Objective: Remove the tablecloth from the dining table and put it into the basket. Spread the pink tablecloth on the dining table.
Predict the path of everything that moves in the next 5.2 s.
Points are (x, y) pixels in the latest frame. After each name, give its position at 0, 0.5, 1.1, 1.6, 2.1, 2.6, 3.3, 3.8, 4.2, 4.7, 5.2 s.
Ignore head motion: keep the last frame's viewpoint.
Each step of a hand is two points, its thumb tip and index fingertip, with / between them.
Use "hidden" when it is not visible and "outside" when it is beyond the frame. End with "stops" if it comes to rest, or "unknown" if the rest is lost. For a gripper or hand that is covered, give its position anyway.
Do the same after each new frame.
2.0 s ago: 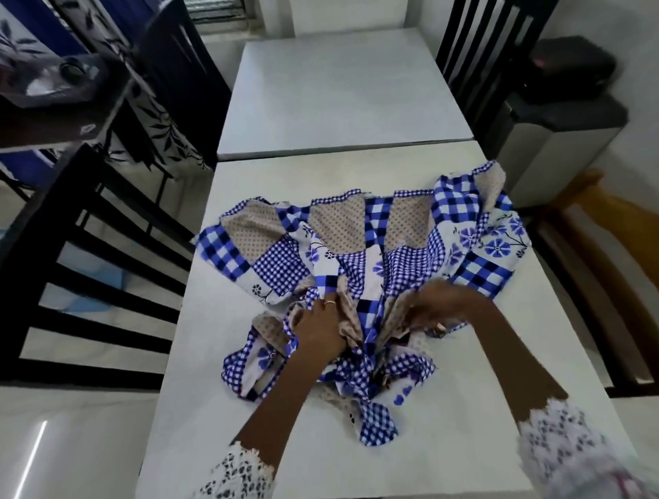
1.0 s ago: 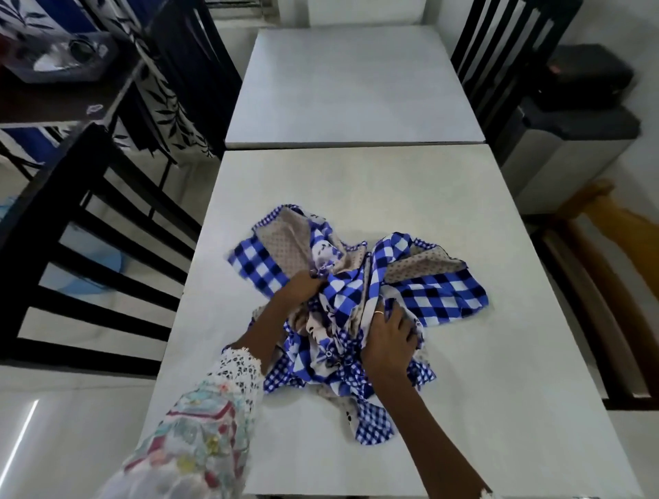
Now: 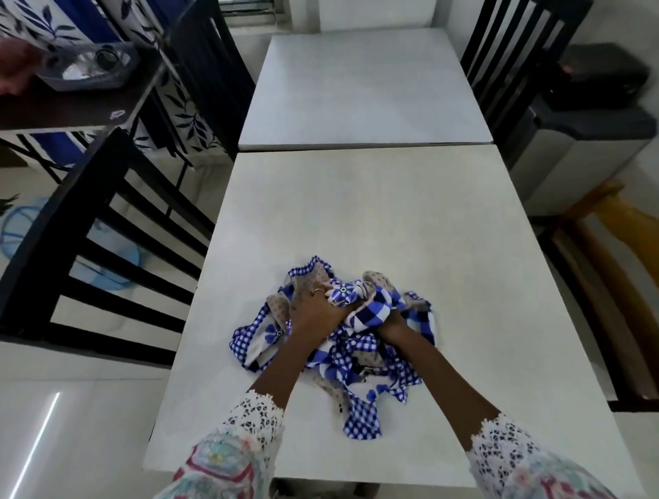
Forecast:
blue checkered patchwork tablecloth: (345, 334) (340, 325) (317, 316) (80, 269) outside outside outside (43, 223) (51, 230) outside hidden
left hand: (357, 300)/(325, 294) (311, 297)/(302, 298) (283, 282)/(292, 302) (48, 232)/(119, 249) outside outside outside (30, 217)/(44, 225) (50, 228)/(62, 238) outside outside
right hand: (368, 323)/(367, 317) (352, 322)/(364, 301) (315, 306)/(322, 293) (113, 240)/(126, 214) outside outside outside/(11, 198) (45, 210)/(68, 222) (56, 232)/(54, 233) outside outside

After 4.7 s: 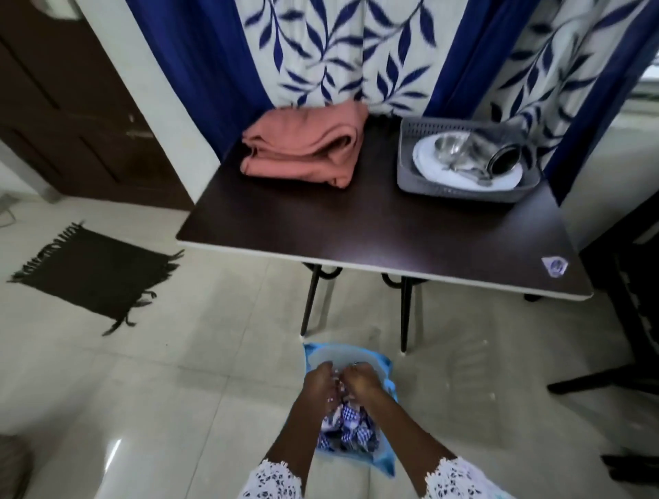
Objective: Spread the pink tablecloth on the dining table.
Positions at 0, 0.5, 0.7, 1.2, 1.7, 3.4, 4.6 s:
pink tablecloth: (306, 143) (306, 143) (306, 143) (305, 145) (298, 164) hidden hidden
left hand: (332, 363)/(339, 371) (298, 183)/(305, 202) (261, 119)/(259, 153) (276, 112)/(257, 134) (276, 138)/(265, 158) unknown
right hand: (342, 370)/(335, 380) (335, 209)/(342, 217) (326, 134)/(355, 152) (326, 132)/(372, 139) (321, 147)/(354, 160) unknown

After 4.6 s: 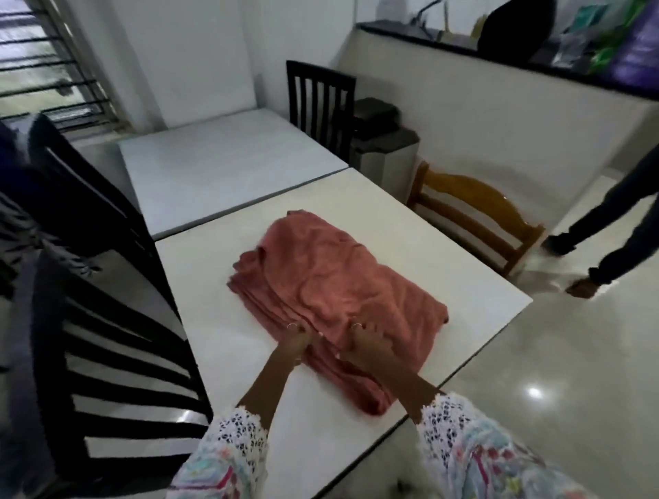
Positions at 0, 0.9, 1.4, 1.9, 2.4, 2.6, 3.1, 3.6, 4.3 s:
pink tablecloth: (335, 298) (378, 276) (308, 240) (334, 254) (333, 206) (351, 239) (352, 278) (355, 278) (343, 274)
left hand: (323, 334)/(314, 335) (300, 194)/(302, 200) (218, 154)/(200, 159) (287, 160)/(283, 169) (250, 84)/(263, 78) (239, 164)/(249, 163) (328, 265)/(322, 271) (321, 265)/(322, 277) (261, 146)/(279, 144)
right hand: (342, 352)/(354, 325) (388, 211)/(373, 198) (385, 179)/(380, 183) (301, 145)/(304, 138) (358, 140)/(355, 129) (320, 172)/(323, 180) (320, 277)/(328, 284) (342, 268)/(338, 268) (311, 253)/(304, 255)

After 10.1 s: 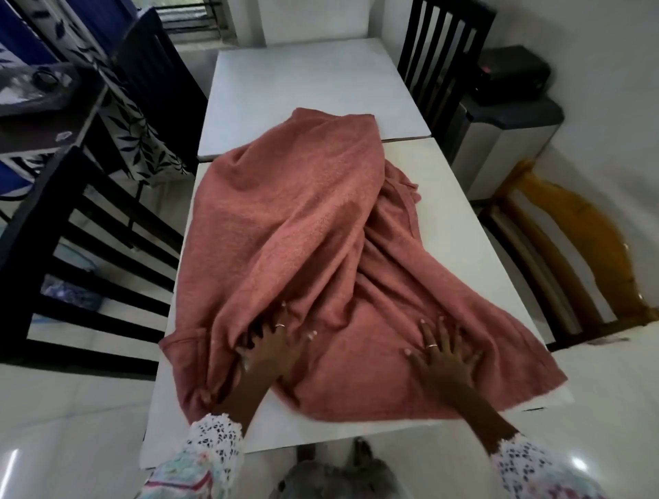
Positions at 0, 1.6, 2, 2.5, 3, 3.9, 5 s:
pink tablecloth: (329, 273) (312, 322) (323, 309) (330, 308) (335, 317) (348, 303) (358, 280)
left hand: (313, 335)/(279, 309) (111, 473)/(87, 474) (271, 446)/(232, 397) (333, 441)/(320, 422) (327, 412)/(325, 419) (452, 316)/(446, 301) (431, 252)/(419, 254)
right hand: (409, 337)/(424, 312) (336, 406)/(351, 390) (412, 366)/(437, 350) (356, 437)/(361, 411) (368, 389)/(385, 411) (498, 324)/(495, 322) (423, 218)/(414, 216)

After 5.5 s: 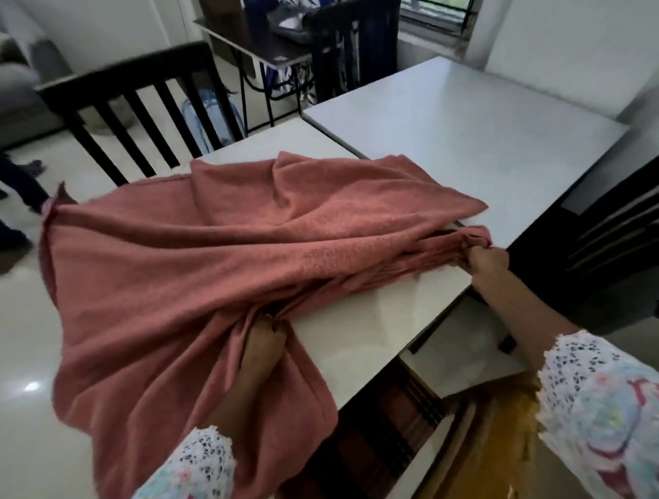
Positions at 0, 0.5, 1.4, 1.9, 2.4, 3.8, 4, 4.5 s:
pink tablecloth: (227, 273) (249, 275) (337, 253) (349, 218) (376, 215) (329, 234) (319, 217) (342, 203)
left hand: (279, 321)/(275, 312) (377, 290)/(361, 266) (352, 251)/(324, 264) (308, 210)/(317, 207) (408, 198)/(362, 188) (305, 200)/(275, 202) (276, 196)/(248, 201) (331, 176)/(310, 170)
right hand: (461, 251)/(467, 249) (398, 281)/(422, 258) (424, 194)/(426, 178) (441, 126)/(430, 115) (431, 159)/(417, 149) (390, 154)/(387, 152) (413, 110)/(413, 104) (415, 146)/(419, 120)

